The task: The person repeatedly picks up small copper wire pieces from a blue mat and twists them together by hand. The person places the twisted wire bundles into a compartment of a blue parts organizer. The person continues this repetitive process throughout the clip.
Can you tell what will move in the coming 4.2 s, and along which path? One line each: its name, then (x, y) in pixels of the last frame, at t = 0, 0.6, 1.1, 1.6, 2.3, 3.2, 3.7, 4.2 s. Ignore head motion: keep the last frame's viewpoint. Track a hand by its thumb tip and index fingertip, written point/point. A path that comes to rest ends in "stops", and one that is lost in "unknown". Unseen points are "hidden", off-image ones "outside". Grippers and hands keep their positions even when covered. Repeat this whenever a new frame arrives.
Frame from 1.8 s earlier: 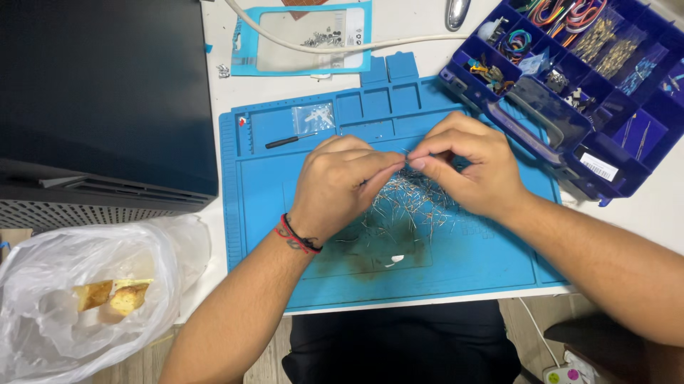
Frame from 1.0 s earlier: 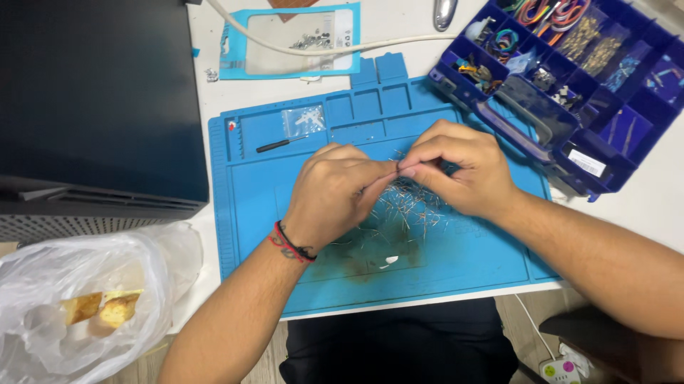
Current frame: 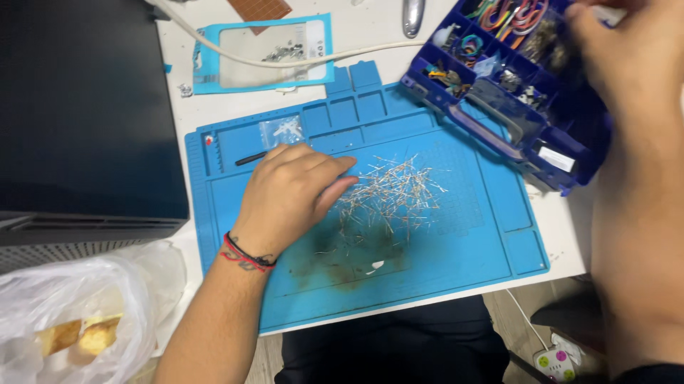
small copper wire piece: hidden hidden hidden (368, 177) (373, 180) (351, 157) (356, 162) (373, 172)
left hand: (354, 182)/(350, 167) (352, 189)/(370, 174) (355, 186)/(350, 186) (361, 186)/(360, 175) (365, 183)/(372, 183) (346, 162)/(350, 152) (351, 166)/(355, 160) (363, 174)/(370, 168)
right hand: (575, 8)/(577, 3) (382, 191)/(385, 177) (375, 214)/(377, 182) (376, 174)/(377, 176) (381, 173)/(377, 173) (378, 180)/(380, 167) (368, 187)/(374, 186) (381, 171)/(380, 161)

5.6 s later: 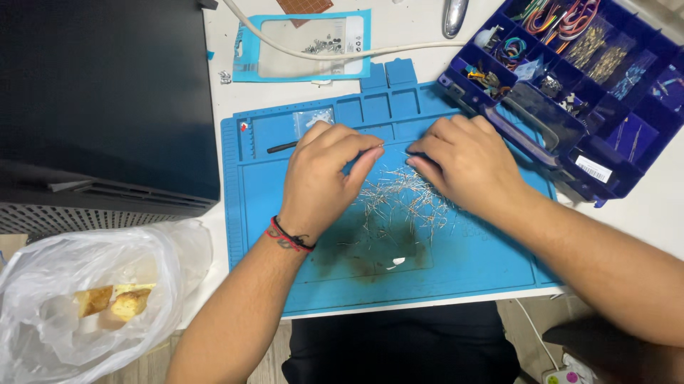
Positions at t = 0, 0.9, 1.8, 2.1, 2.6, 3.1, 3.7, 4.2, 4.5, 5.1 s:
small copper wire piece: (385, 144) (402, 161) (406, 164) (406, 163) (410, 170) hidden hidden hidden hidden hidden
left hand: (379, 149)/(383, 144) (393, 165)/(396, 160) (399, 166)/(403, 164) (397, 168)/(403, 165) (401, 175)/(409, 168) (401, 174)/(397, 158) (374, 162)/(377, 156) (374, 167)/(376, 159) (373, 160)/(366, 165) (399, 163)/(394, 165)
right hand: (414, 159)/(414, 149) (414, 160)/(416, 155) (408, 161)/(411, 161) (410, 162)/(408, 157) (414, 166)/(411, 165) (618, 21)/(628, 11) outside/(682, 8) (417, 165)/(434, 166) (416, 166)/(428, 164) (410, 169)/(413, 166)

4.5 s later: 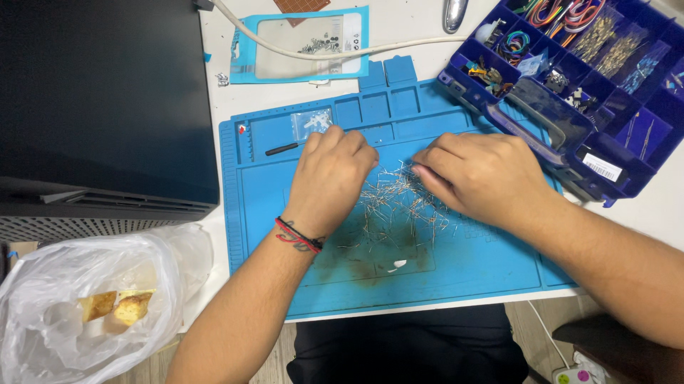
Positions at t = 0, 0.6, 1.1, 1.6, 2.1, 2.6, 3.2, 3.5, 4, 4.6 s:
small copper wire piece: hidden (406, 170) (409, 171) (412, 170) (409, 175) (415, 173) (412, 175) (413, 174) (501, 108) hidden
left hand: (373, 160)/(366, 165) (398, 164)/(393, 165) (401, 166)/(395, 168) (403, 169)/(401, 166) (404, 176)/(398, 171) (406, 178)/(409, 174) (404, 177)/(403, 181) stops
right hand: (416, 166)/(429, 164) (410, 170)/(413, 167) (415, 169)/(414, 168) (418, 169)/(420, 165) (413, 171)/(411, 170) (423, 166)/(419, 166) (420, 170)/(418, 170) (421, 168)/(418, 168) (524, 105)/(546, 95) (637, 9)/outside

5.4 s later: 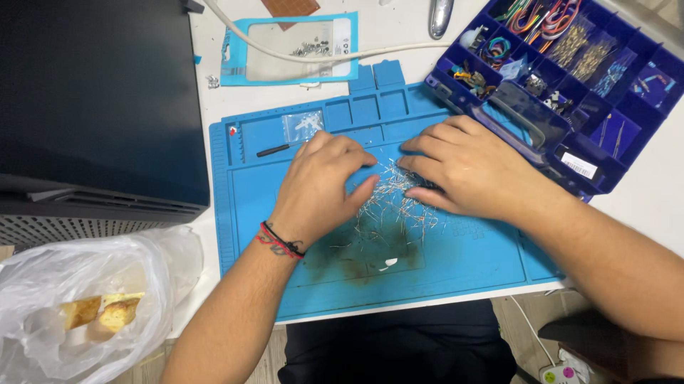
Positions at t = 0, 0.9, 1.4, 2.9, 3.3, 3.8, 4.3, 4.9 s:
left hand: (375, 181)/(372, 165) (394, 182)/(395, 177) (393, 175)/(396, 169) (393, 181)/(393, 185) (392, 183)/(385, 194) (397, 187)/(394, 190) (399, 183)/(401, 188) (393, 176)/(396, 174)
right hand: (403, 197)/(403, 162) (401, 171)/(399, 170) (406, 166)/(404, 164) (405, 182)/(407, 177) (406, 179)/(409, 184) (405, 179)/(406, 182) (408, 174)/(404, 179) (407, 171)/(405, 175)

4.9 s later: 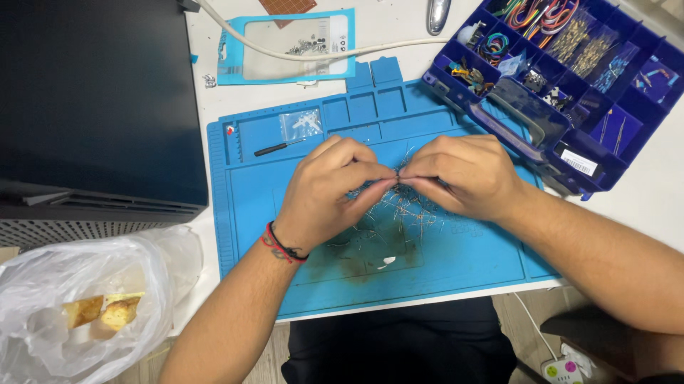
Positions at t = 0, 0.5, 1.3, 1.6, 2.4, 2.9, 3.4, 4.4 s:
left hand: (388, 177)/(391, 175) (388, 176)/(387, 176) (385, 178)/(385, 174) (384, 178)/(383, 177) (394, 180)/(382, 154) (370, 193)/(370, 180) (373, 206)/(369, 187) (392, 173)/(395, 170)
right hand: (402, 172)/(400, 176) (399, 177)/(400, 176) (398, 169)/(400, 171) (402, 166)/(401, 173) (654, 2)/outside (573, 47)/(568, 2) (394, 187)/(404, 182) (402, 168)/(400, 161)

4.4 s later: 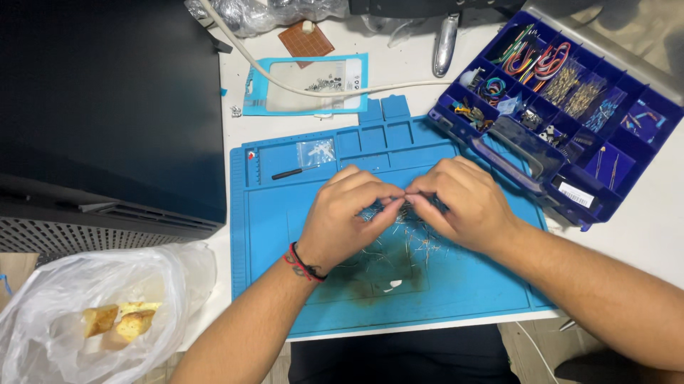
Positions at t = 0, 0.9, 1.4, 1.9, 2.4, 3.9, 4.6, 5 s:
small copper wire piece: (405, 195) (406, 199) (410, 205) (409, 202) (410, 199) (562, 113) hidden hidden
left hand: (400, 199)/(403, 197) (395, 196)/(396, 196) (403, 205)/(402, 207) (400, 203)/(400, 206) (397, 201)/(398, 204) (398, 201)/(402, 193) (359, 197)/(380, 178) (403, 226)/(398, 204)
right hand: (410, 195)/(408, 189) (413, 198)/(411, 196) (415, 202)/(416, 200) (413, 196)/(415, 196) (415, 199)/(419, 198) (606, 111)/(572, 117) (612, 57)/(639, 34) (436, 195)/(432, 171)

